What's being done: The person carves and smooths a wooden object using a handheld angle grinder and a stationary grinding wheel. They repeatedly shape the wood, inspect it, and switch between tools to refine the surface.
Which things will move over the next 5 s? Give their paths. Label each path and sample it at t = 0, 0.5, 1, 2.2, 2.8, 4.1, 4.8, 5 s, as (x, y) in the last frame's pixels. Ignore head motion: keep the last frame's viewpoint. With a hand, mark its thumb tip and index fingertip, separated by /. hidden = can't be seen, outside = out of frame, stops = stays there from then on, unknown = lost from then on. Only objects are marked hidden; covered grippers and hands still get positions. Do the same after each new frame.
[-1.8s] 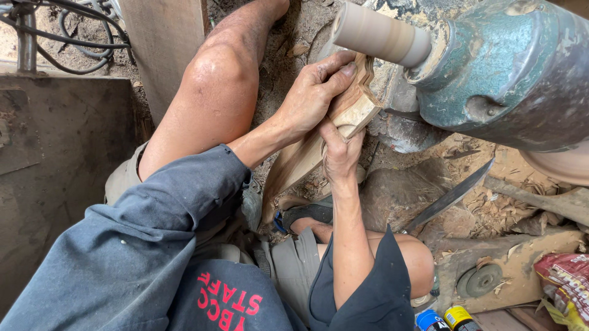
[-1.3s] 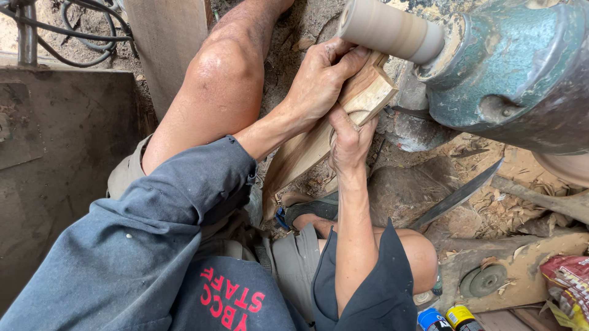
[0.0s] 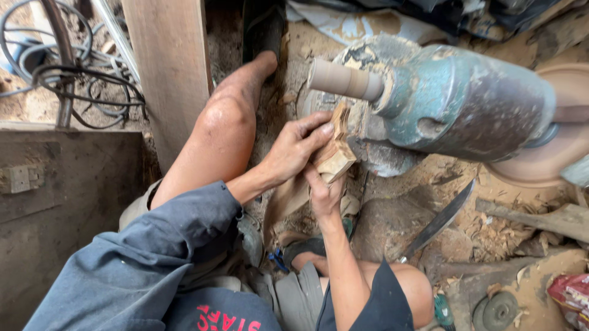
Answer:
carved wooden piece: (318, 164) (326, 140) (330, 139) (339, 170) (314, 154) (350, 69) (351, 68) (355, 65)
left hand: (330, 129)/(340, 120) (318, 113)/(334, 105) (321, 111)/(331, 111) (335, 155)/(356, 136) (299, 115)/(317, 135) (339, 98)/(348, 90) (343, 97)/(349, 88) (343, 97)/(349, 83)
right hand: (307, 165)/(318, 140) (313, 161)/(347, 123) (319, 159)/(346, 122) (322, 182)/(365, 146) (293, 173)/(330, 141) (330, 114)/(336, 104) (332, 110)/(345, 99) (335, 112)/(343, 101)

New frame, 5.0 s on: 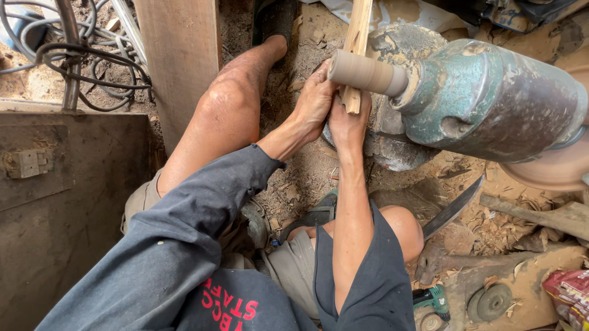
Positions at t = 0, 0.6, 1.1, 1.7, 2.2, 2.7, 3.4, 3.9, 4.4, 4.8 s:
carved wooden piece: (357, 39) (363, 35) (362, 32) (362, 32) (356, 34) (350, 40) (348, 39) (347, 39) (347, 39) (333, 109)
left hand: (345, 75)/(351, 60) (347, 61)/(357, 65) (349, 60)/(358, 62) (351, 68)/(360, 66) (346, 67)/(355, 66) (340, 64)/(350, 69) (342, 59)/(346, 71) (340, 59)/(345, 72) (336, 73)/(342, 76) (333, 133)/(333, 99)
right hand: (336, 92)/(345, 80) (346, 81)/(354, 70) (346, 77)/(351, 66) (345, 82)/(349, 73) (340, 84)/(344, 75) (337, 80)/(344, 66) (337, 82)/(338, 74) (336, 80)/(336, 76) (333, 90)/(333, 86) (323, 131)/(330, 123)

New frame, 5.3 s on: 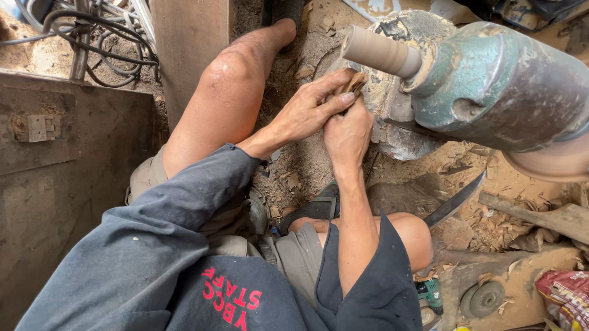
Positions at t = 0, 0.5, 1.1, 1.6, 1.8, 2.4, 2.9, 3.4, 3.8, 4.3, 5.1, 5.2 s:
carved wooden piece: (353, 85) (358, 85) (365, 87) (368, 87) (368, 86) (372, 89) (323, 89) (342, 74) (349, 74) (367, 33) stops
left hand: (351, 98)/(358, 77) (354, 97)/(361, 75) (360, 98)/(366, 77) (364, 97)/(370, 76) (364, 96)/(371, 76) (363, 106)/(371, 84) (308, 97)/(312, 85) (327, 44)/(340, 50) (342, 46)/(354, 37) (353, 22)/(371, 31) (356, 19)/(369, 37) (356, 18)/(369, 38)
right hand: (335, 96)/(337, 98) (339, 95)/(344, 92) (342, 98)/(349, 99) (346, 101)/(351, 98) (348, 99)/(350, 97) (347, 104)/(352, 103) (315, 125)/(319, 120) (324, 108)/(332, 97) (329, 96)/(335, 90) (340, 81)/(347, 77) (343, 75)/(355, 72) (342, 74)/(364, 69)

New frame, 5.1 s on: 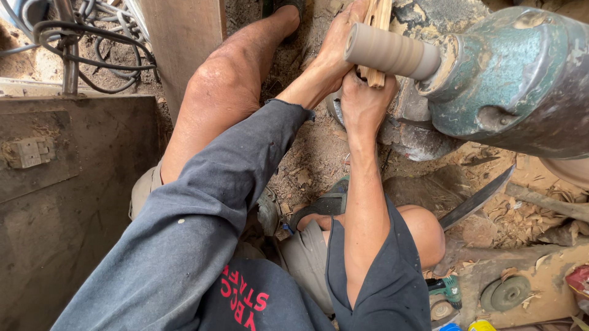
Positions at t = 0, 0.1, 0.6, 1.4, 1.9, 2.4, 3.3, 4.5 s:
carved wooden piece: (378, 18) (378, 20) (379, 23) (378, 44) (369, 96) (356, 97) (385, 107) (399, 38)
left hand: (363, 4)/(379, 22) (362, 3)/(379, 24) (362, 13)/(384, 25) (365, 46)/(380, 46) (357, 72)/(374, 66) (350, 39)/(364, 38) (384, 50)/(397, 50) outside/(399, 20)
right hand: (349, 68)/(363, 63) (348, 67)/(374, 60) (350, 76)/(359, 71) (349, 105)/(359, 97) (345, 131)/(359, 112) (364, 170)/(373, 128) (360, 158)/(368, 113) (405, 89)/(383, 84)

